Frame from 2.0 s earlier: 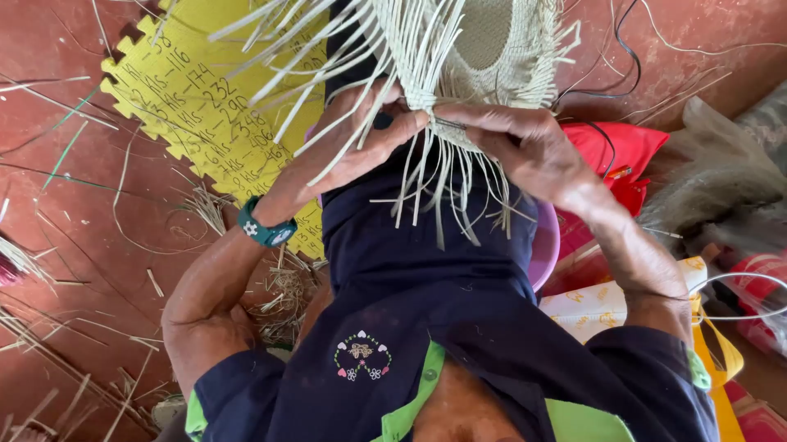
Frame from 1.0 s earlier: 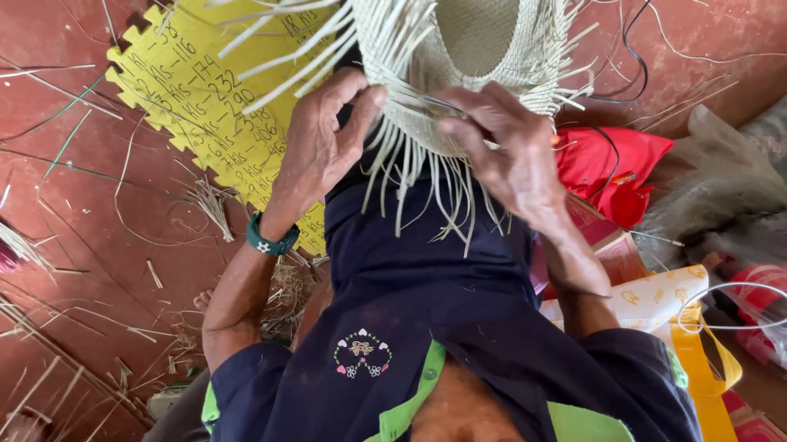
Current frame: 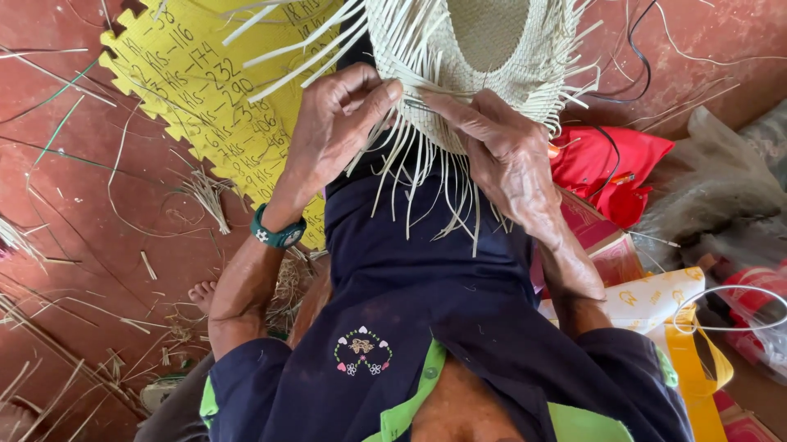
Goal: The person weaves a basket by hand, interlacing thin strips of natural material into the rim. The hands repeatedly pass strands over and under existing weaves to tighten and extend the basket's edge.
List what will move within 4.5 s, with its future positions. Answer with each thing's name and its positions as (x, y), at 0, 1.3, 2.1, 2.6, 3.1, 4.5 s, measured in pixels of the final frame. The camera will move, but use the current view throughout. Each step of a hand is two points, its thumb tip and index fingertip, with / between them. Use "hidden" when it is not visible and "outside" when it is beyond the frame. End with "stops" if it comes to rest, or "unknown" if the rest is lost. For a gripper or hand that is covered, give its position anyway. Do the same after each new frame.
cream woven basket: (467, 64) (474, 57) (467, 49) (467, 47) (472, 62) (484, 60)
thin metal weaving needle: (421, 106) (442, 94) (427, 85) (432, 80) (433, 95) hidden
left hand: (395, 94)/(383, 112) (400, 99)/(394, 112) (395, 97)/(382, 123) (400, 87)/(396, 116) (402, 94)/(402, 111) (418, 101)/(407, 112)
right hand: (457, 115)/(430, 86) (431, 105)/(438, 99) (422, 97)/(431, 97) (431, 90)/(438, 92) (482, 116)/(444, 96) (491, 101)/(440, 91)

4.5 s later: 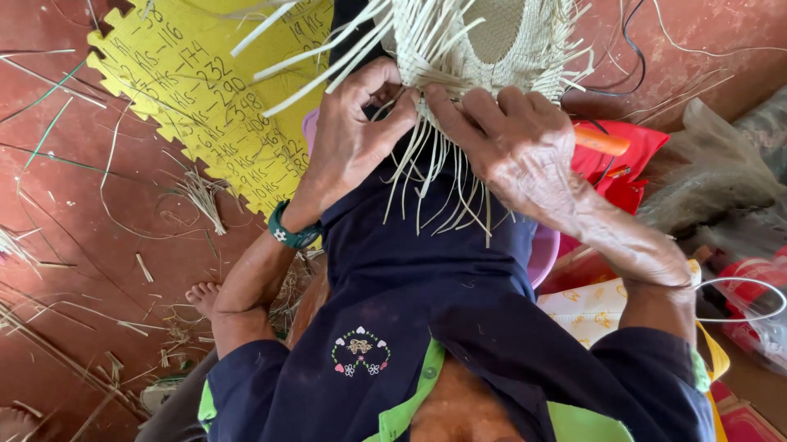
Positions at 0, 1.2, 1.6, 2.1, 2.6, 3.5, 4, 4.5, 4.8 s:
cream woven basket: (480, 55) (487, 57) (496, 55) (498, 56) (497, 53) (500, 38) stops
thin metal weaving needle: hidden (441, 95) (443, 95) (453, 91) (452, 102) (463, 90) (464, 86) (454, 89) (456, 91)
left hand: (413, 98)/(402, 109) (422, 108)/(412, 105) (418, 108)/(422, 100) (427, 109)/(438, 73) (417, 107)/(421, 108) (417, 68)/(428, 53) (423, 131)/(434, 121) (432, 95)/(431, 80) (437, 100)/(433, 83)
right hand: (487, 97)/(435, 87) (497, 96)/(459, 94) (485, 97)/(463, 100) (507, 102)/(474, 99) (496, 95)/(469, 98) (487, 92)/(480, 89) (504, 88)/(495, 87) (488, 92)/(482, 87) (489, 95)/(484, 91)

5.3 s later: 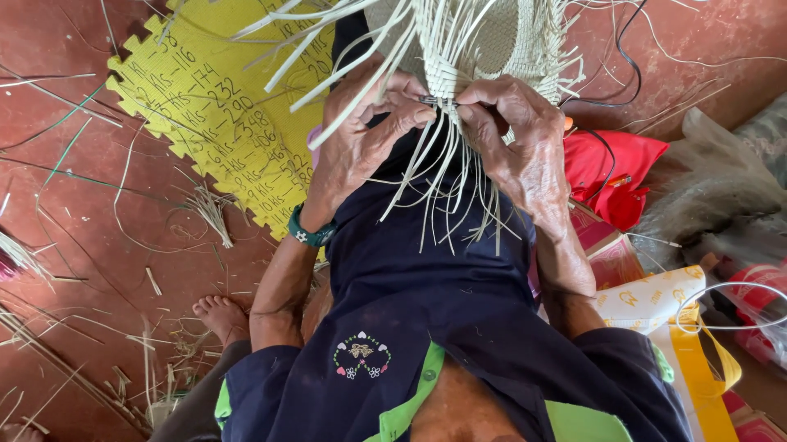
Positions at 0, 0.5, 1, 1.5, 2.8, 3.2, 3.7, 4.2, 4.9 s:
cream woven basket: (482, 52) (484, 60) (484, 60) (488, 64) (462, 76) (457, 77) (460, 77) (472, 73) (478, 70)
thin metal weaving needle: (440, 101) (441, 114) (446, 115) hidden hidden (409, 114) (410, 110) (421, 106) (437, 111)
left hand: (430, 113)/(421, 96) (427, 116)/(412, 122) (439, 113)/(413, 130) (446, 115)/(415, 133) (396, 99)/(386, 111) (396, 102)/(367, 128) (403, 104)/(392, 123) (410, 117)/(401, 121) (423, 121)/(413, 122)
right hand: (472, 101)/(463, 98) (486, 111)/(455, 100) (488, 113)/(460, 102) (490, 120)/(462, 112) (486, 142)/(439, 122) (479, 131)/(422, 106) (478, 136)/(424, 103) (489, 128)/(434, 103) (476, 119)/(455, 115)

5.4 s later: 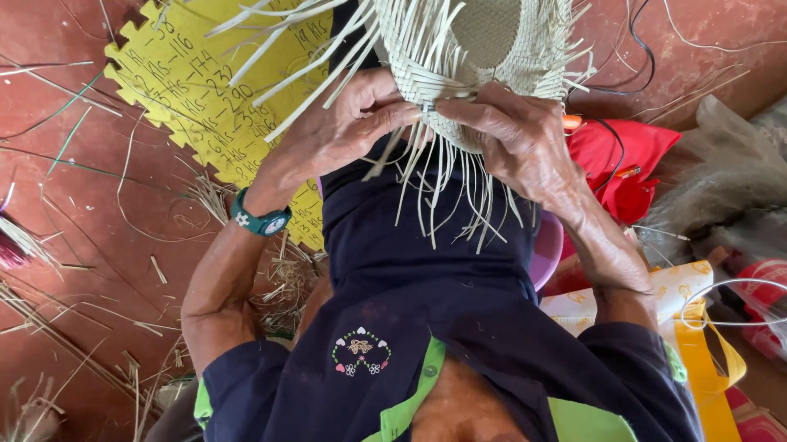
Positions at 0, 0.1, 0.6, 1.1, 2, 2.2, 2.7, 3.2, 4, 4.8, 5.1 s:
cream woven basket: (476, 64) (480, 64) (487, 65) (488, 62) (493, 50) (493, 47) (489, 51) (491, 51) (489, 53) (484, 63) (482, 68)
thin metal weaving needle: (428, 108) (425, 107) (432, 110) (435, 109) (441, 108) (442, 98) (437, 105) (437, 108) (438, 108) hidden hidden
left hand: (418, 112)/(415, 125) (411, 108)/(429, 119) (426, 114)/(414, 134) (423, 126)/(445, 103) (424, 167)/(429, 155) (406, 172)/(411, 162) (419, 111)/(415, 95) (420, 113)/(409, 99) (421, 119)/(410, 97) (420, 120)/(412, 106) (419, 114)/(405, 95)
right hand: (488, 110)/(443, 107) (484, 106)/(444, 103) (500, 117)/(447, 103) (485, 113)/(465, 120) (468, 106)/(466, 109) (475, 103)/(473, 104) (472, 105)/(467, 110) (470, 108)/(468, 111) (471, 109)/(467, 112) (495, 123)/(455, 107) (506, 137)/(446, 101)

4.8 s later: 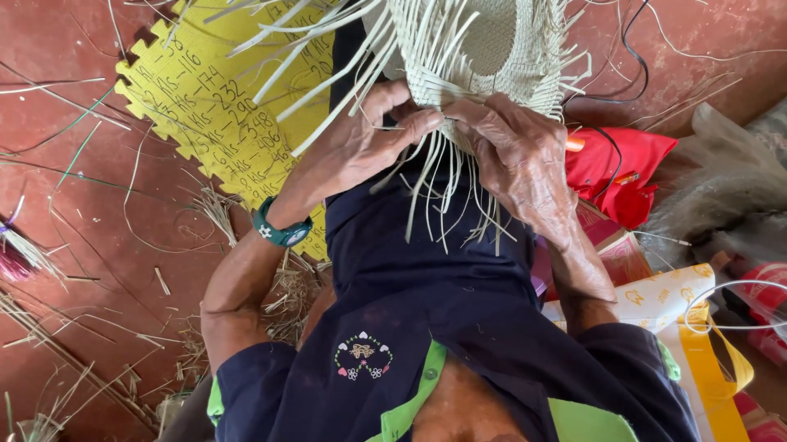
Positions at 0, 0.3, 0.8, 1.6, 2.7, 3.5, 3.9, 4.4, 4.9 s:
cream woven basket: (480, 64) (477, 69) (461, 72) (440, 73) (452, 76) (454, 77) (456, 74) (461, 74) (462, 70)
thin metal weaving needle: hidden hidden hidden (400, 105) (398, 105) (399, 104) (405, 119) (419, 109) (415, 107)
left hand: (419, 122)/(412, 107) (418, 113)/(404, 98) (395, 93)/(379, 111) (362, 87)/(347, 104) (383, 109)/(373, 112) (395, 114)/(382, 117) (398, 117)/(394, 122) (410, 115)/(400, 124) (397, 109)/(381, 130)
right hand: (491, 121)/(452, 106) (502, 134)/(443, 100) (583, 135)/(581, 118) (458, 120)/(411, 97) (443, 124)/(414, 103) (469, 140)/(412, 102) (476, 126)/(417, 110) (469, 115)/(434, 111) (481, 110)/(434, 103)

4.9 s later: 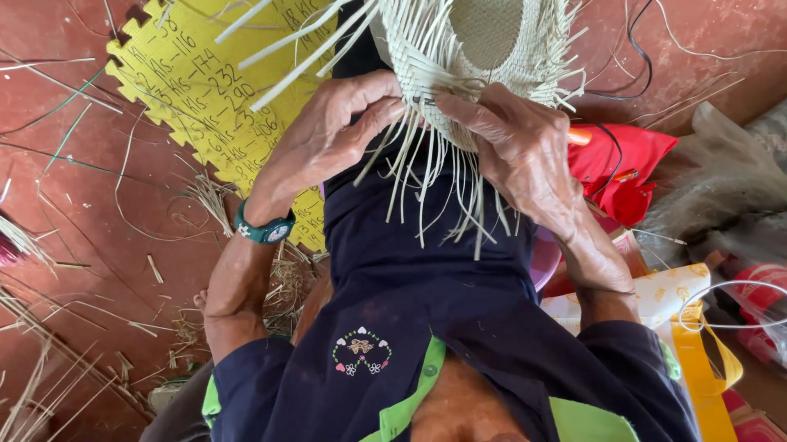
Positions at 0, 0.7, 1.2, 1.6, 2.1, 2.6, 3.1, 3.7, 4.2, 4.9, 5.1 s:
cream woven basket: (475, 64) (489, 60) (493, 60) (492, 53) (493, 49) (491, 52) (489, 51) (487, 49) (488, 50) (490, 59) (491, 61)
thin metal weaving needle: (424, 101) (444, 109) (447, 112) (439, 108) (453, 107) (438, 106) (439, 104) (437, 105) (438, 103) (436, 107) (435, 108)
left hand: (407, 102)/(388, 124) (426, 117)/(431, 118) (430, 118)/(427, 125) (430, 116)/(435, 110) (432, 116)/(447, 104) (416, 119)/(424, 103) (426, 112)/(429, 95) (415, 111)/(419, 93) (426, 113)/(421, 92) (378, 86)/(413, 55) (420, 113)/(416, 76)
right hand: (492, 107)/(444, 98) (510, 112)/(461, 105) (502, 116)/(468, 114) (474, 110)/(466, 110) (470, 108)/(470, 104) (472, 110)/(465, 108) (473, 109)/(466, 108) (467, 111)/(464, 107) (466, 110)/(464, 105) (459, 110)/(459, 101) (482, 115)/(461, 102)

